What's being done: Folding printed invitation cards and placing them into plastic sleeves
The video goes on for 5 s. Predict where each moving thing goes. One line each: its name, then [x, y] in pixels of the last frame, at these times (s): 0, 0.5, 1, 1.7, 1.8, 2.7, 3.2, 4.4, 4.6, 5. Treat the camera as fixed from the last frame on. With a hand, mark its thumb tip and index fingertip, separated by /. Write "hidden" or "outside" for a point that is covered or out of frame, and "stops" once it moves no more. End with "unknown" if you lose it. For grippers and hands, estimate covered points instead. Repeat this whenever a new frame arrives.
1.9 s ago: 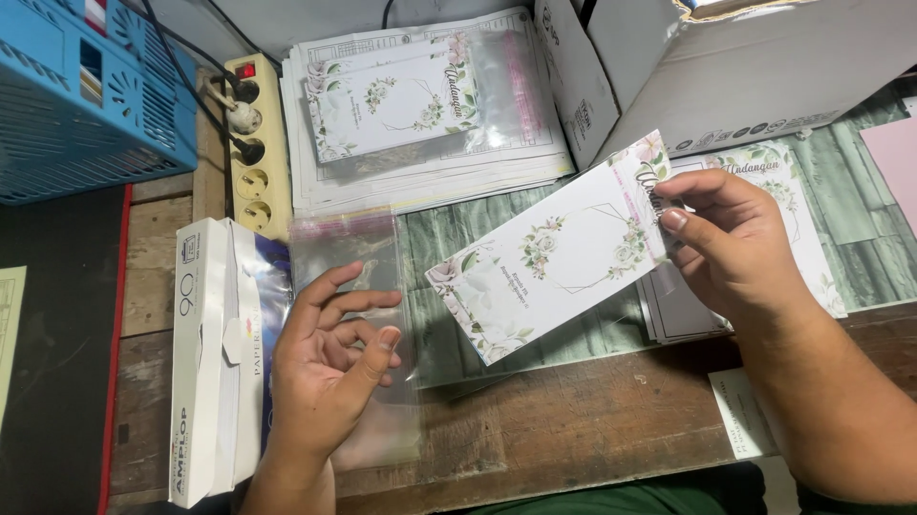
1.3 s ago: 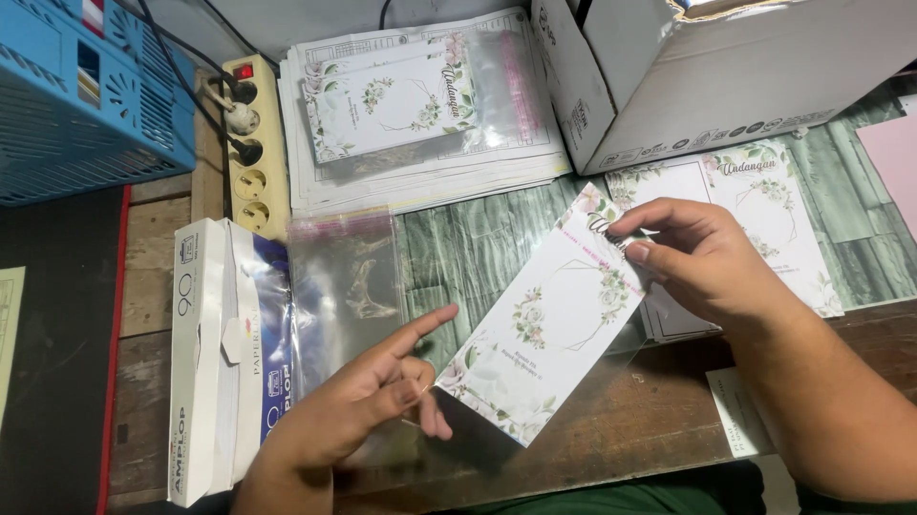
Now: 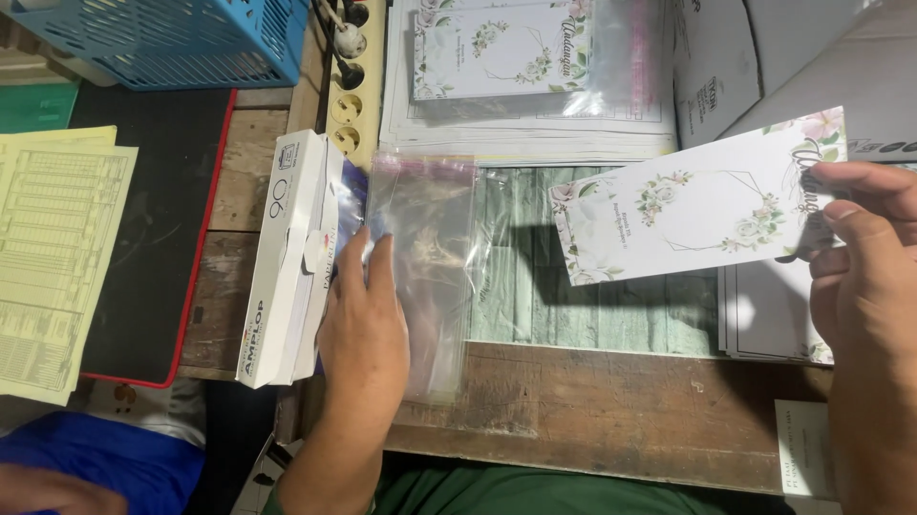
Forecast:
floral invitation card: [699, 200] [687, 211] [672, 219] [632, 312] [615, 301] [611, 263] [664, 335] [575, 277] stops
left hand: [379, 289]/[384, 240] [466, 311]/[458, 278] [455, 299]/[433, 268] [618, 412]/[579, 251] [615, 400]/[577, 246] [597, 355]/[555, 228] [574, 335]/[586, 248] [525, 270]/[501, 221] [520, 263]/[504, 213] [541, 263]/[536, 219]
right hand: [835, 211]/[827, 174] [820, 212]/[814, 179] [793, 213]/[789, 189] [735, 297]/[673, 231] [727, 312]/[707, 183] [649, 319]/[637, 286] [697, 340]/[662, 310] [607, 363]/[578, 331] [608, 389]/[566, 354] [608, 394]/[559, 356]

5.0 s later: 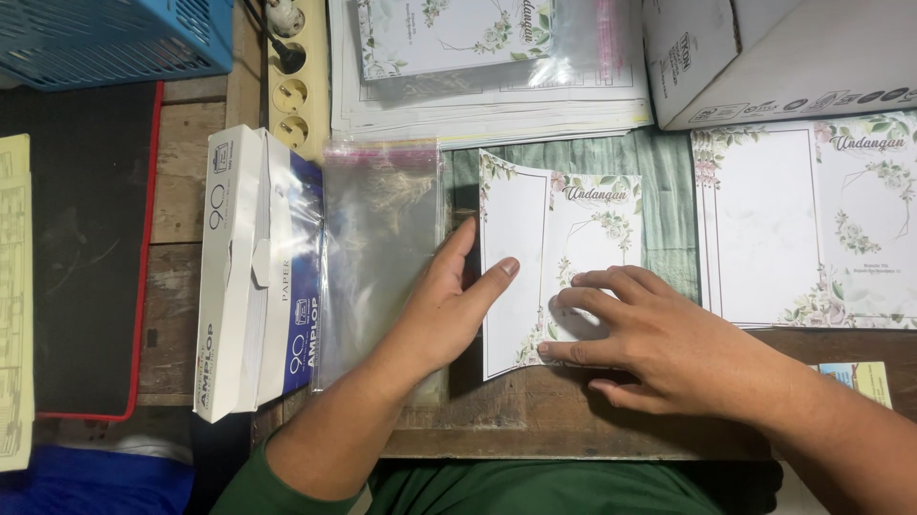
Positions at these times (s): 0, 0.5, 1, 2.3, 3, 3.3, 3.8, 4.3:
floral invitation card: [555, 266] [557, 276] [558, 278] stops
left hand: [512, 259]/[504, 207] [503, 291]/[482, 212] [502, 294]/[484, 211] [500, 291]/[486, 212] [503, 293]/[489, 215] [504, 299]/[498, 215] [494, 295]/[471, 208] [496, 293]/[479, 206]
right hand: [594, 387]/[540, 352] [600, 402]/[549, 366] [590, 390]/[545, 352] [601, 362]/[548, 315] [593, 354]/[549, 310] [585, 291]/[557, 237] [591, 371]/[557, 336] [584, 387]/[549, 356]

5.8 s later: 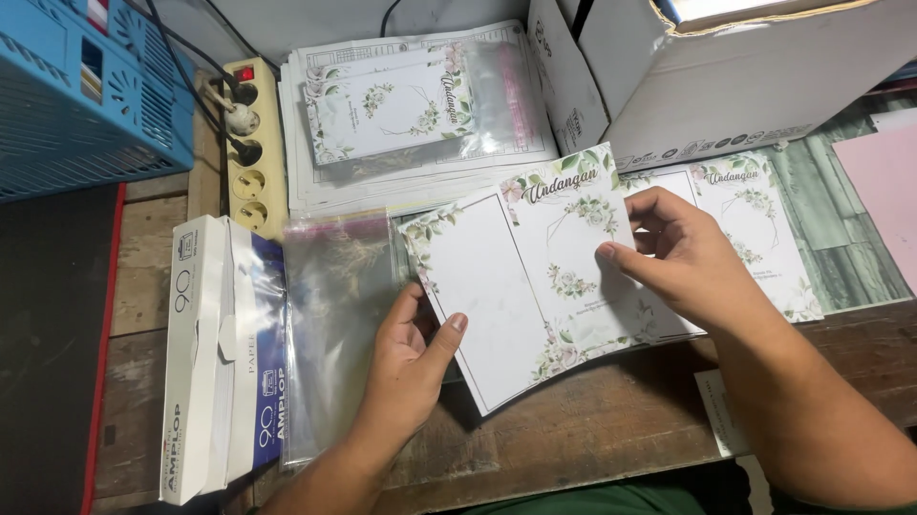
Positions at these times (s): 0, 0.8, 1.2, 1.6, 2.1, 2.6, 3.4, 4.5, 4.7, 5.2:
floral invitation card: [527, 275] [712, 241] [734, 249] [718, 253] [708, 252] stops
floral invitation card: [391, 112] [391, 112] [391, 112] [391, 112] [391, 112] [391, 112] [380, 110] [434, 257] stops
clear plastic sleeve: [427, 113] [427, 113] [427, 113] [427, 113] [427, 113] [427, 113] [409, 110] [457, 270] stops
left hand: [462, 315]/[457, 286] [462, 324]/[459, 283] [467, 324]/[470, 291] [474, 332]/[478, 296] [508, 376]/[518, 350] [480, 381]/[505, 354] [454, 334]/[462, 295] [406, 300]/[402, 331] [402, 306]/[415, 320] [406, 306]/[408, 344]
right hand: [606, 251]/[622, 229] [804, 226]/[820, 202] [797, 225]/[813, 202] [783, 222]/[806, 201] [612, 263]/[622, 248] [465, 181]/[408, 108] [468, 137]/[451, 137] [596, 266]/[590, 222] [593, 262]/[603, 245] [596, 252]/[607, 245]

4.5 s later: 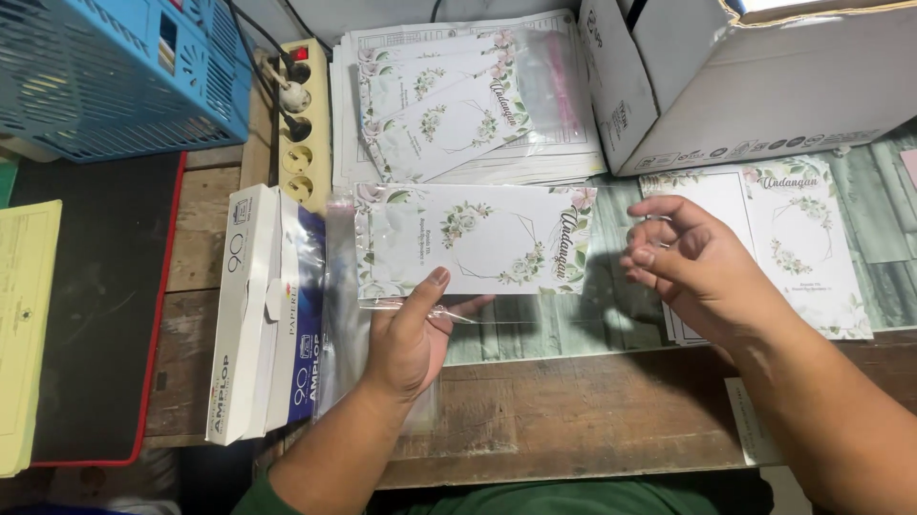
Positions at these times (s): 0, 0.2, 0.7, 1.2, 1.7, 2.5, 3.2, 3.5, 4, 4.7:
floral invitation card: [473, 240] [471, 243] [468, 243] [474, 244] [537, 259] [625, 206] [661, 180] [648, 185] [637, 193] [622, 208]
clear plastic sleeve: [494, 255] [502, 256] [499, 255] [500, 255] [533, 278] [436, 293] [386, 336] [394, 336] [378, 320] [382, 317]
left hand: [445, 278]/[440, 307] [440, 284]/[453, 298] [444, 284]/[444, 320] [448, 283]/[439, 320] [375, 291]/[439, 254] [293, 365]/[307, 352] [379, 413]/[370, 392] [384, 414]/[392, 410] [370, 414]/[391, 379] [459, 433]/[361, 364]
right hand: [637, 259]/[634, 215] [634, 256]/[645, 240] [638, 246]/[649, 240] [678, 215]/[615, 235] [740, 198]/[651, 235] [793, 181]/[742, 178] [808, 195]/[795, 183] [799, 206]/[780, 178] [786, 202]/[760, 174] [768, 206]/[733, 178]

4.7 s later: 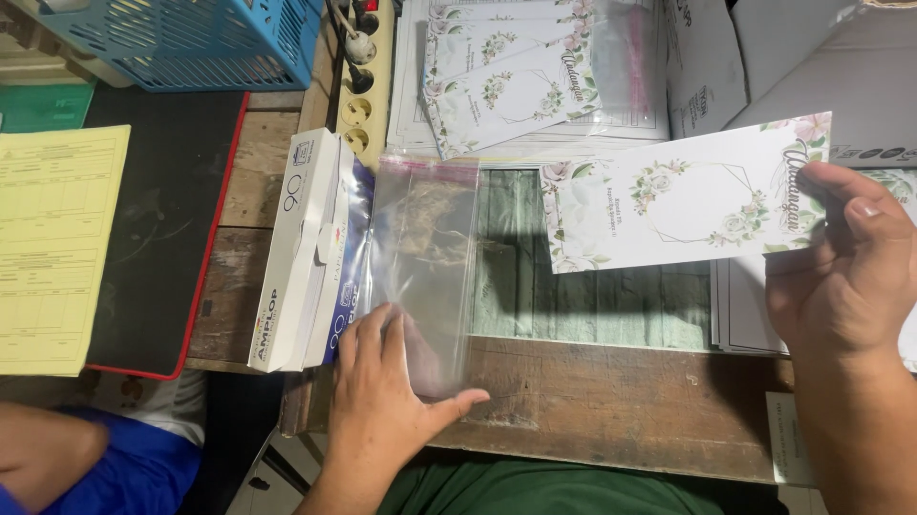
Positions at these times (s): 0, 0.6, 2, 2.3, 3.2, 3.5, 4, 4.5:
floral invitation card: [688, 196] [672, 206] [630, 294] [606, 277] [601, 272] [642, 287] [657, 301] [595, 267]
left hand: [486, 398]/[398, 317] [481, 370]/[433, 297] [628, 394]/[568, 241] [610, 371]/[564, 230] [592, 343]/[568, 225] [593, 355]/[590, 240] [578, 310]/[568, 230] [560, 271]/[515, 214]
right hand: [862, 207]/[824, 173] [832, 215]/[803, 178] [704, 302]/[695, 203] [668, 309]/[699, 246] [648, 307]/[645, 256] [697, 321]/[626, 274] [669, 305]/[658, 264] [635, 284]/[725, 175]

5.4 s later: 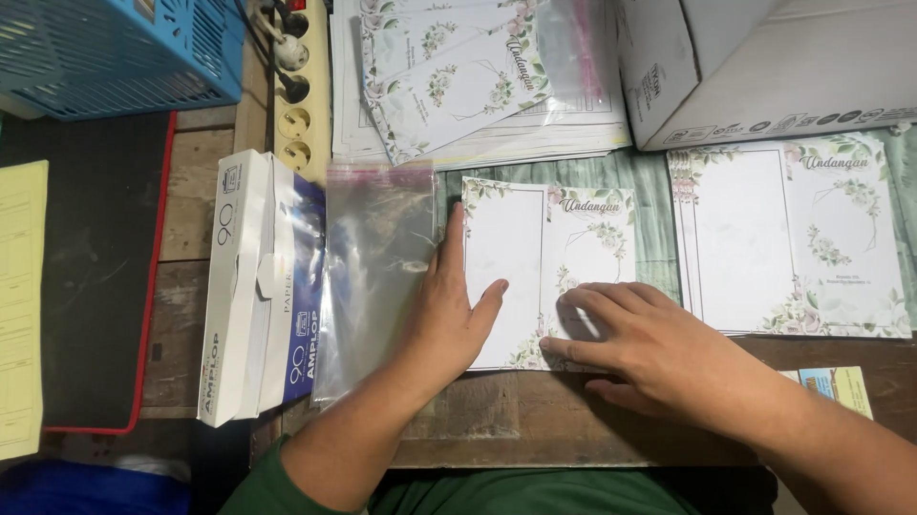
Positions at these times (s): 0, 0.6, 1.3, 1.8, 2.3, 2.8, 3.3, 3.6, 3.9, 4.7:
floral invitation card: [546, 278] [559, 288] stops
left hand: [503, 282]/[455, 205] [502, 282]/[472, 218] [510, 287]/[488, 219] [512, 289]/[489, 221] [512, 288]/[488, 220] [510, 288]/[490, 227] stops
right hand: [593, 386]/[544, 340] [584, 397]/[559, 354] [566, 338]/[557, 283] [564, 317]/[559, 267] [581, 382]/[553, 356] [588, 381]/[553, 348] [598, 314]/[561, 279] [581, 374]/[556, 355] [575, 408]/[554, 390] [583, 389]/[558, 375]

